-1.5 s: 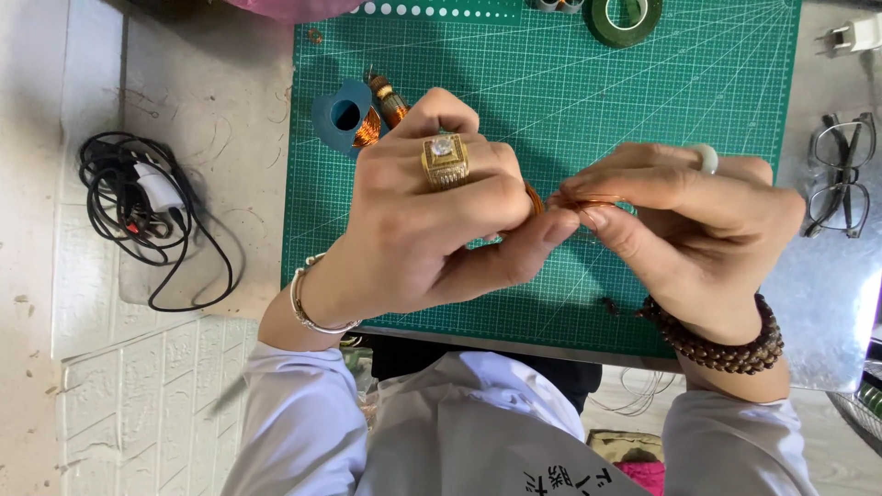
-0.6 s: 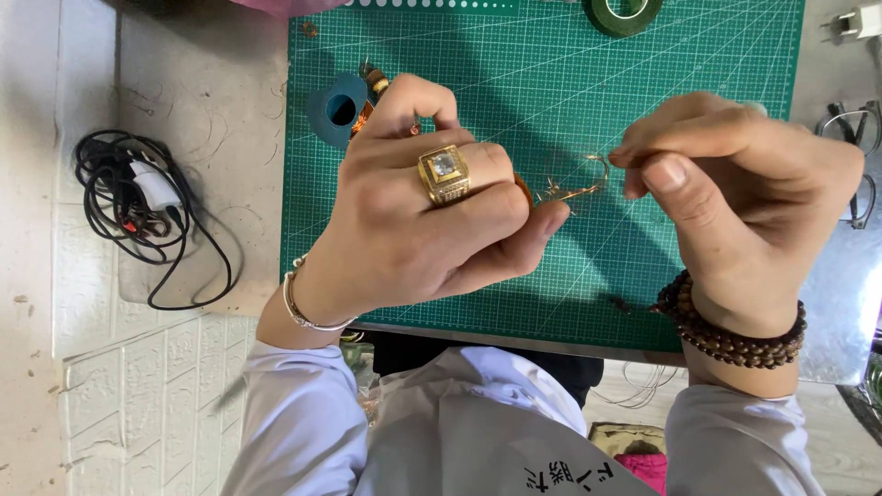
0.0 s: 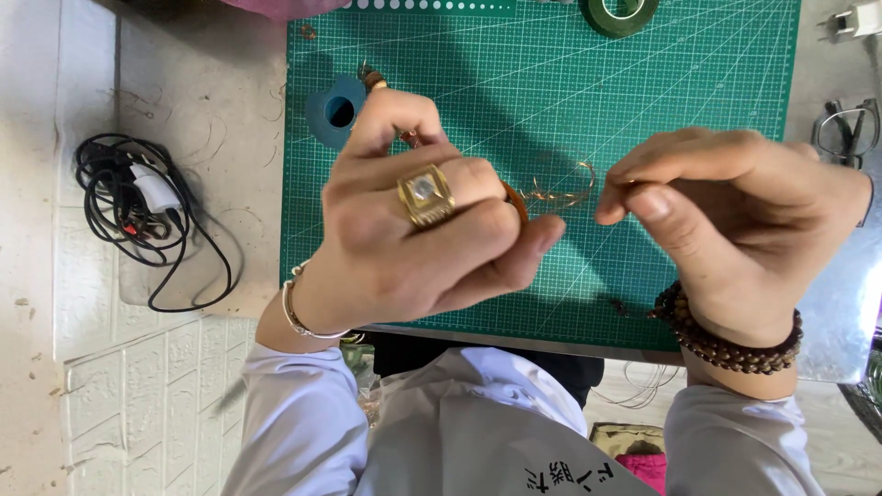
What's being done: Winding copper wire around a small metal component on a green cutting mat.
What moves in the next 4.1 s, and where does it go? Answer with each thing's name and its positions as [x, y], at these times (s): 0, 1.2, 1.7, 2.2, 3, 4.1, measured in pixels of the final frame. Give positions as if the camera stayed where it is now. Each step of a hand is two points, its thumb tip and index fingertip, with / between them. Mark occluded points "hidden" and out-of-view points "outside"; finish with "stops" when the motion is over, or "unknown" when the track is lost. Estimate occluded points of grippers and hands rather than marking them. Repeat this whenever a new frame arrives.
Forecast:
coil of copper wire: [515, 204] [520, 188] [505, 177] [542, 225] [551, 194] [511, 197]
left hand: [557, 217]/[472, 241] [585, 212]/[488, 229] [570, 217]/[483, 213] [542, 245]/[528, 277] [569, 228]/[525, 236] [498, 213]/[521, 238]
right hand: [637, 189]/[631, 176] [686, 273]/[656, 276] [684, 230]/[652, 218] [630, 233]/[617, 217] [589, 241]/[583, 228] [663, 144]/[673, 158]

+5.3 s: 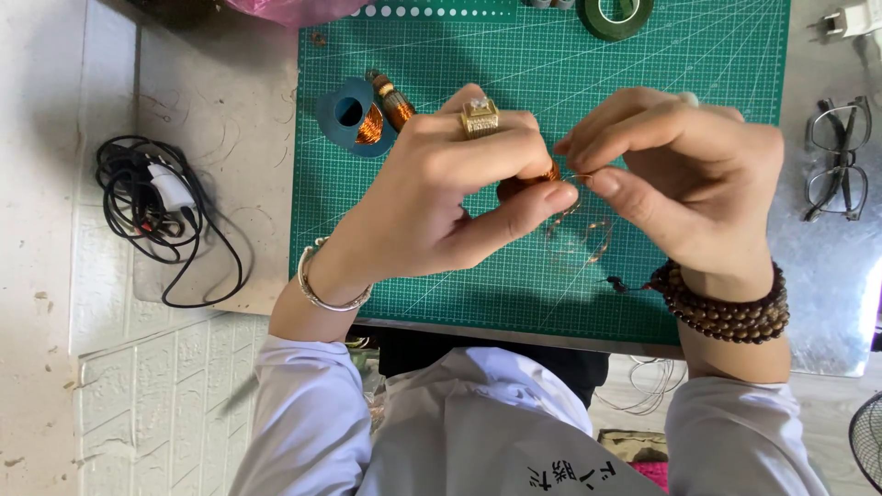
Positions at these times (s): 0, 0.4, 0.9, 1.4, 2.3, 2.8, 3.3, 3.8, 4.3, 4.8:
coil of copper wire: [543, 174] [548, 153] [524, 136] [540, 144] [526, 111] [560, 172] [558, 158] [580, 162] [495, 214] [489, 268]
left hand: [572, 190]/[528, 206] [569, 176]/[527, 184] [564, 195]/[503, 164] [542, 166]/[522, 164] [527, 154]/[573, 97] [583, 181]/[540, 191] [544, 199]/[590, 177] [546, 225]/[613, 159] [470, 214]/[494, 247] [535, 258]/[458, 273]
right hand: [598, 164]/[588, 158] [578, 179]/[583, 142] [657, 162]/[626, 167] [714, 191]/[685, 217] [537, 225]/[535, 212] [599, 163]/[624, 153] [594, 197]/[582, 170] [583, 212]/[616, 161] [692, 177]/[679, 157] [788, 185]/[768, 175]

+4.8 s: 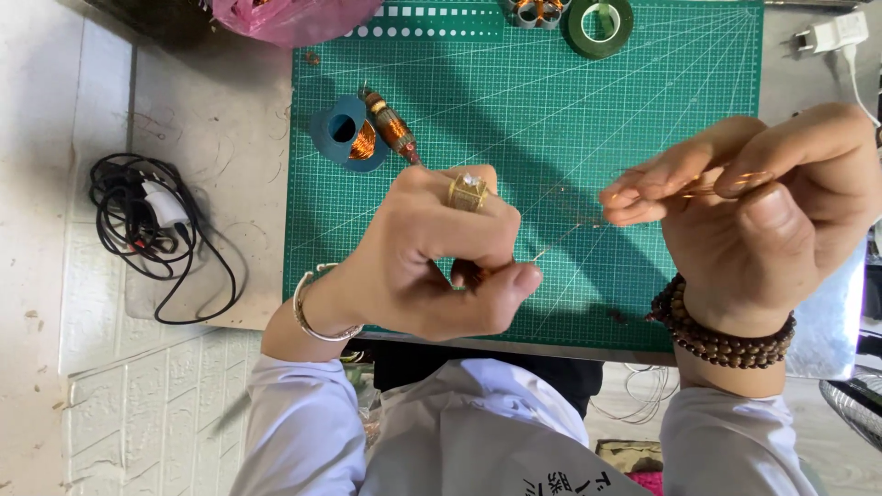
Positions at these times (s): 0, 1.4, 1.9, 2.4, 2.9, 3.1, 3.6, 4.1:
coil of copper wire: [482, 273] [557, 177] [570, 203] [552, 194] [536, 175] [541, 175] [549, 176] [547, 180]
left hand: [527, 261]/[452, 278] [582, 201]/[540, 217] [582, 232]/[570, 251] [568, 220]/[531, 238] [553, 197]/[531, 218] [562, 196]/[527, 223] [567, 194]/[534, 224] [566, 195]/[531, 228]
right hand: [762, 188]/[743, 180] [823, 204]/[789, 213] [862, 181]/[794, 205] [674, 228]/[664, 222] [568, 246]/[575, 243] [550, 231]/[581, 243] [538, 225]/[575, 222] [550, 224]/[574, 216]

